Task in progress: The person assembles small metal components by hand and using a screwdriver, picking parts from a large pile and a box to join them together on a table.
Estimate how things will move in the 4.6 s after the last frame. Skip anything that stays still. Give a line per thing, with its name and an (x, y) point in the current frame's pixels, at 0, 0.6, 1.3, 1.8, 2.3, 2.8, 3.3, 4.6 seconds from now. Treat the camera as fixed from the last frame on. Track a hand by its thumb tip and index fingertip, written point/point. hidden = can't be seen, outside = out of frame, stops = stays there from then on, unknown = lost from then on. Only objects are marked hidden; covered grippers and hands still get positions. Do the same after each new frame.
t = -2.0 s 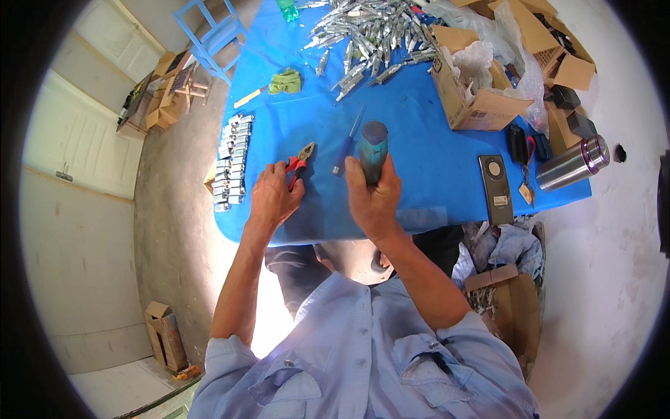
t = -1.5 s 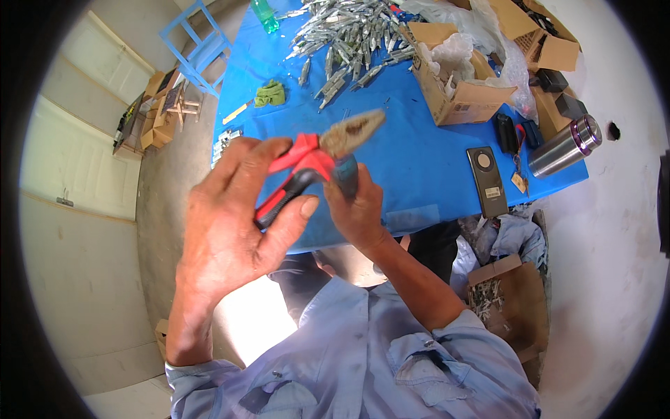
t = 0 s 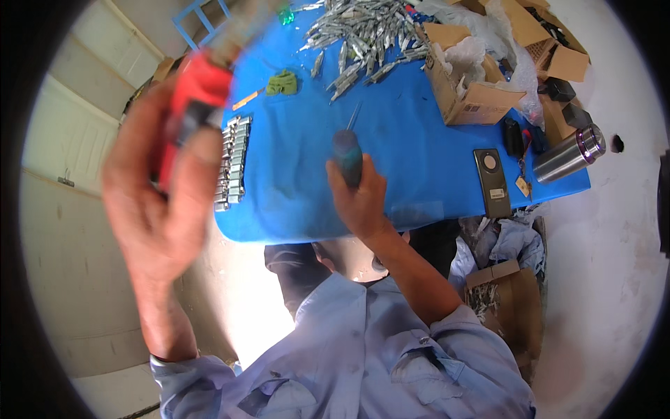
red and black pliers: (204, 84) (253, 139) (281, 189) (300, 196) (300, 196) (300, 195) stops
green-handled screwdriver: (350, 164) (348, 170) (471, 146) (430, 139) (405, 142) (405, 149) (392, 147) (384, 145)
left hand: (204, 139)/(189, 91) (151, 143)/(159, 102) (288, 203)/(273, 193) (306, 210)/(292, 196) stops
right hand: (327, 165)/(342, 164) (329, 168)/(343, 163) (494, 122)/(476, 137) (427, 127)/(423, 141) (402, 131)/(403, 155) (394, 144)/(393, 152) (375, 142)/(379, 149) (366, 141)/(373, 153)

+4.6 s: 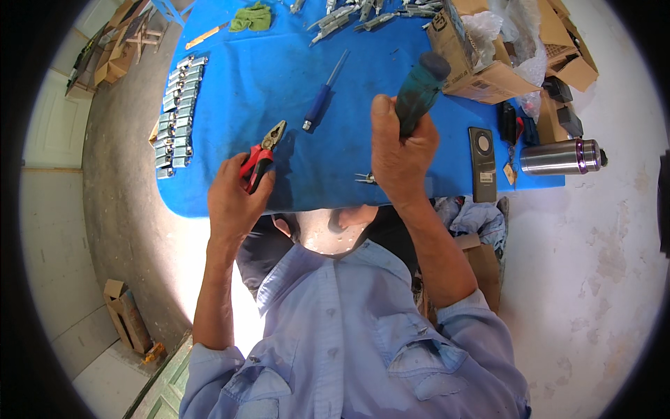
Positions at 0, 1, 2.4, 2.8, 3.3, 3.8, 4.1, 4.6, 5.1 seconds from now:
red and black pliers: (261, 155) (257, 73) (253, 144) stops
green-handled screwdriver: (409, 113) (380, 115) (402, 127) (398, 121) stops
small pronged metal component: (368, 178) (368, 178) (368, 178) (385, 179) (355, 207) (358, 227) (360, 231) (359, 234) (364, 235)
right hand: (374, 100)/(379, 116) (348, 113)/(362, 120) (389, 128)/(397, 112) (388, 178)/(391, 163) (363, 215)/(351, 212) (372, 220)/(350, 234) (371, 216)/(347, 222) (366, 219)/(347, 227) (371, 218)/(354, 230)

